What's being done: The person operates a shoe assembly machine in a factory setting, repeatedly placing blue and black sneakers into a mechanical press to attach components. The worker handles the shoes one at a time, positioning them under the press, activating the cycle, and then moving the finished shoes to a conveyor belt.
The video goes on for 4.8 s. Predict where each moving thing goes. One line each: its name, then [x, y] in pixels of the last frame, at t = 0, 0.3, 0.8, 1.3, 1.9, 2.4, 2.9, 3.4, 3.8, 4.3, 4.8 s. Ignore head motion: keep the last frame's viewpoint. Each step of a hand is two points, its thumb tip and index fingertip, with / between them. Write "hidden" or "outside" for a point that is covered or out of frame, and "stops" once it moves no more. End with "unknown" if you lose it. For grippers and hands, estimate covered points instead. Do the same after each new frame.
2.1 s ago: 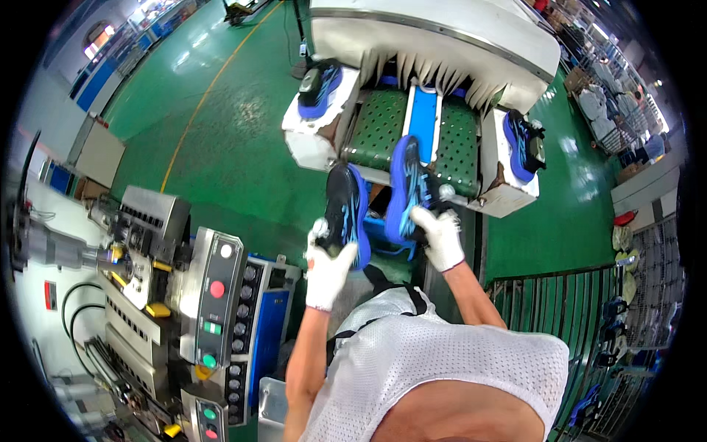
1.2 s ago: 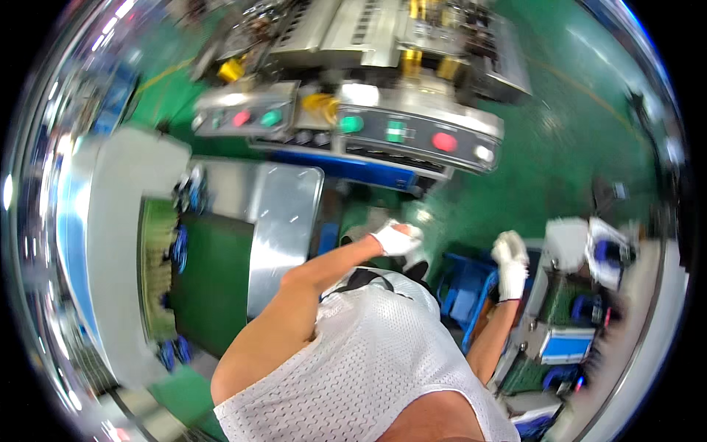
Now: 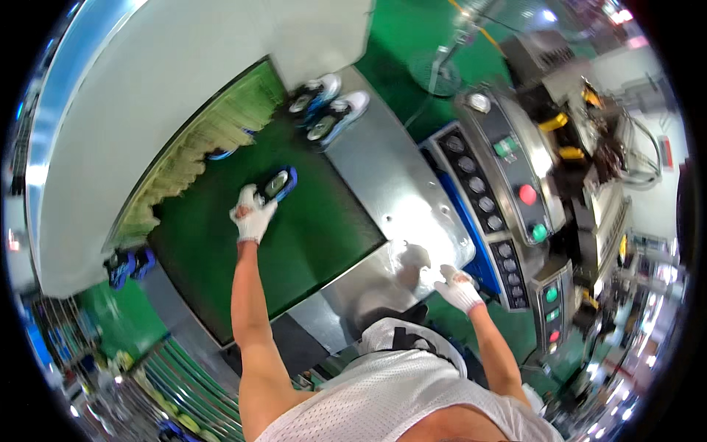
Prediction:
black and blue sneaker: [274, 186] [411, 289] [549, 283] [582, 266] [581, 267] [583, 131] [537, 104] [571, 121] [567, 117] hidden hidden
black and blue sneaker: hidden hidden [633, 161] [633, 161] [579, 121] [569, 171] [383, 260] [378, 259] [381, 268] stops
black and blue sneaker: [119, 267] [119, 267] [119, 267] [119, 267] [119, 267] [119, 267] [119, 267] [119, 267] [119, 267] [128, 262] [187, 294]
left hand: [274, 205]/[257, 191] [398, 297]/[397, 276] [548, 232]/[563, 204] [566, 139]/[575, 127] [560, 108]/[562, 85] [507, 174]/[513, 135] [383, 274]/[370, 257] [388, 268]/[377, 255] [333, 270]/[315, 256] [112, 259]/[107, 266] [177, 302]/[171, 296]
right hand: [435, 286]/[440, 271] [404, 292]/[406, 271] [534, 306]/[524, 288] [564, 291]/[560, 271] [565, 295]/[560, 279] [590, 143]/[586, 138] [542, 98]/[539, 99] [550, 142]/[565, 124] [501, 219]/[521, 191] [489, 275]/[502, 253] [464, 273]/[477, 251]

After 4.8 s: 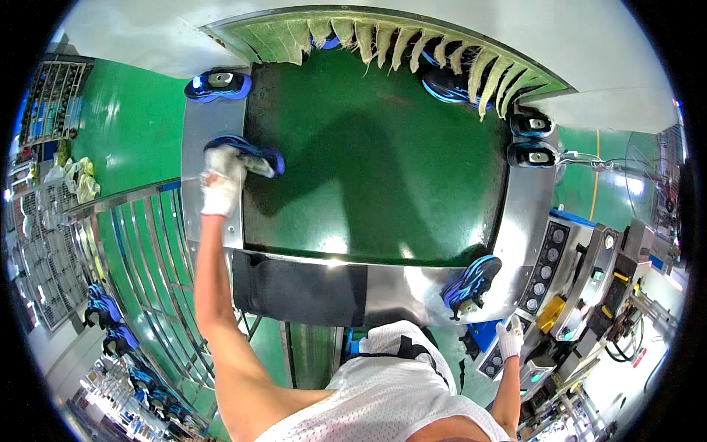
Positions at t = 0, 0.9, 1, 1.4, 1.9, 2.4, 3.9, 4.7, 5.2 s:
black and blue sneaker: [472, 287] [472, 287] [472, 287] [472, 287] [472, 287] [472, 287] [472, 287] [472, 287] [483, 310]
black and blue sneaker: [245, 157] [333, 207] [333, 207] [328, 192] [381, 214] [529, 267] [520, 244] [480, 363] [443, 424]
black and blue sneaker: [218, 85] [214, 90] [216, 87] [291, 146] [295, 167] [402, 227] [426, 251] [439, 307] [439, 307]
left hand: [235, 159]/[232, 148] [200, 84]/[195, 77] [197, 86]/[193, 84] [279, 176]/[285, 167] [283, 170]/[284, 152] [379, 226]/[392, 217] [419, 259]/[413, 228] [464, 289]/[472, 258] [473, 313]/[482, 278]
right hand: [500, 326]/[515, 317] [523, 313]/[536, 302] [512, 292]/[526, 273] [340, 234]/[356, 203] [396, 251]/[388, 242] [503, 296]/[505, 284] [514, 253]/[524, 252] [473, 371]/[463, 366] [437, 428]/[429, 419]

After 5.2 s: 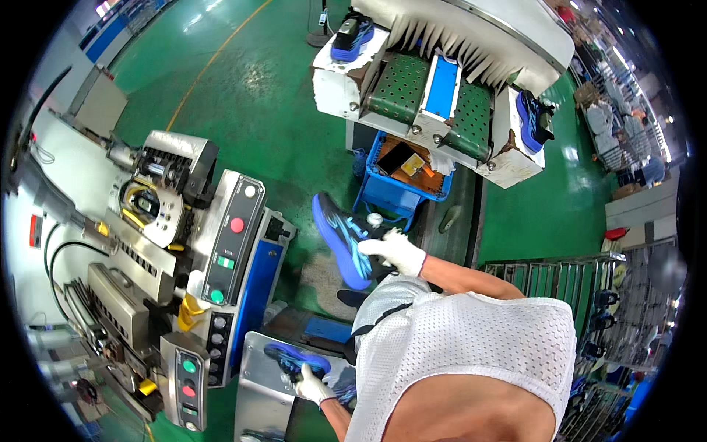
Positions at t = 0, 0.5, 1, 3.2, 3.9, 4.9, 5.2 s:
black and blue sneaker: [141, 201] [141, 201] [141, 201] [141, 201] [120, 320] [291, 384] [309, 380]
black and blue sneaker: [296, 362] [396, 94] hidden hidden hidden hidden hidden
black and blue sneaker: [347, 239] [478, 106] [480, 73] hidden hidden hidden hidden
black and blue sneaker: hidden hidden hidden [258, 413] [134, 283] [119, 296] [125, 316]
left hand: [306, 361]/[298, 379] [401, 120]/[376, 100] [422, 66]/[406, 53] [251, 401]/[239, 403] [127, 320]/[121, 330] [306, 380]/[309, 395] [316, 369]/[322, 384]
right hand: [360, 247]/[367, 251] [476, 128]/[484, 137] [480, 70]/[491, 65] [276, 393]/[259, 386] [148, 277]/[150, 277] [127, 310]/[128, 304] [126, 317]/[123, 302]

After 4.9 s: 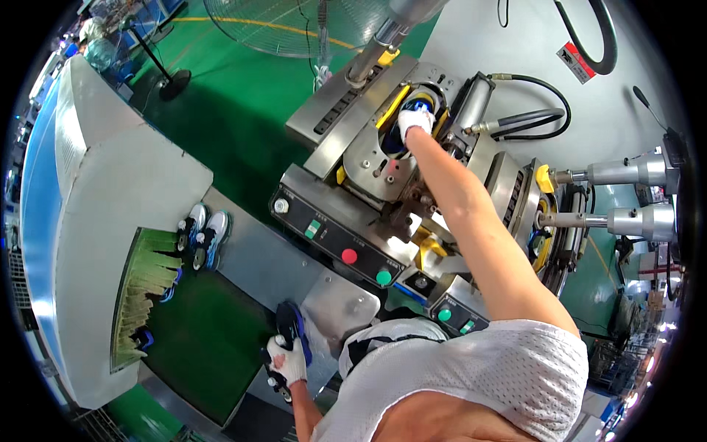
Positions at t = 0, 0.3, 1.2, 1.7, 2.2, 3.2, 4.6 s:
black and blue sneaker: [292, 331] [290, 344] stops
black and blue sneaker: [411, 119] [385, 117] [369, 131] hidden hidden hidden hidden
black and blue sneaker: [143, 338] [143, 338] [143, 338] [149, 353] [202, 361] [516, 350] [524, 214]
black and blue sneaker: hidden hidden hidden hidden hidden [527, 229] [319, 321]
left hand: [298, 349]/[275, 347] [304, 353]/[283, 354] [200, 357]/[189, 353] [138, 360]/[136, 359] [197, 365]/[193, 363] [527, 233]/[517, 213] [334, 332]/[314, 330]
right hand: [385, 116]/[390, 117] [377, 111]/[395, 112] [375, 268]/[381, 234] [420, 333]/[434, 310] [330, 368]/[331, 343] [515, 371]/[510, 354] [514, 223]/[527, 214]

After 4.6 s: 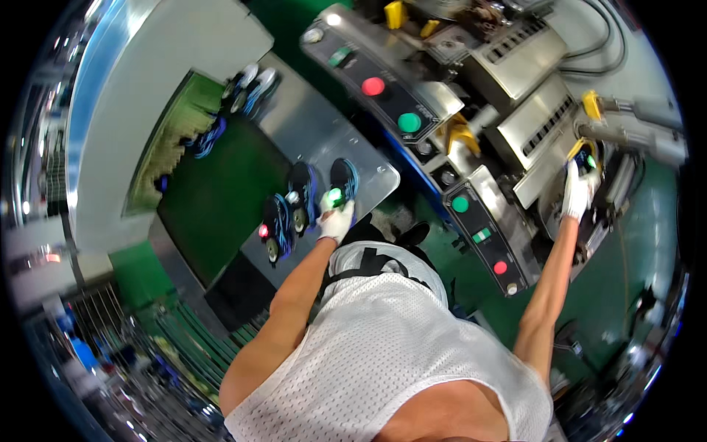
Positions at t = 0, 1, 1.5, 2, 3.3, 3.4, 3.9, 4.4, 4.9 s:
black and blue sneaker: [527, 414] [527, 414] [527, 414] [527, 414] [531, 410] [520, 415] [478, 416] stops
black and blue sneaker: outside outside outside outside outside outside [419, 439] outside outside
black and blue sneaker: [303, 197] [324, 185] [429, 311] [482, 427] [490, 430] stops
black and blue sneaker: [341, 186] [349, 193] [437, 344] outside outside stops
left hand: [351, 203]/[333, 195] [325, 204]/[317, 197] [407, 317]/[424, 285] [473, 423]/[496, 418] [522, 411]/[543, 406] [511, 415]/[529, 409] [462, 413]/[483, 415] [539, 372]/[553, 366] [538, 310]/[540, 298]
right hand: [570, 163]/[586, 166] [342, 199]/[362, 200] [427, 355]/[424, 350] [427, 438]/outside outside outside [412, 435]/outside outside [508, 409]/[513, 411]

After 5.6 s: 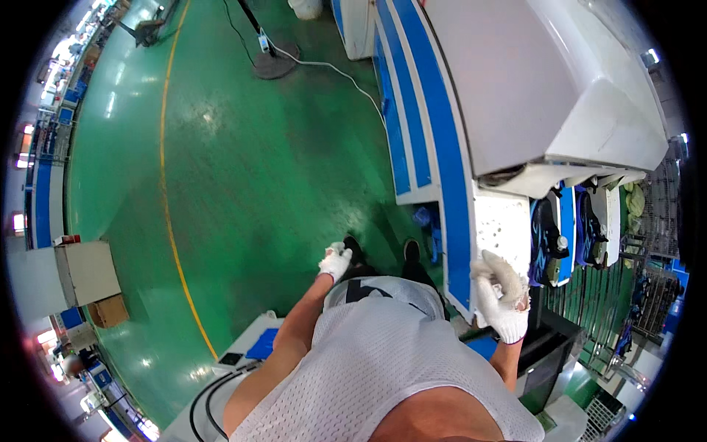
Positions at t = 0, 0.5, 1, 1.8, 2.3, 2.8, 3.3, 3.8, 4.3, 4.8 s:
left hand: [349, 250]/[342, 245] [285, 189]/[280, 181] [222, 205]/[220, 210] [185, 5]/[187, 1] outside outside outside outside outside outside
right hand: [480, 278]/[482, 257] [351, 195]/[357, 185] [322, 134]/[325, 132] outside/[241, 4] outside outside outside outside outside outside

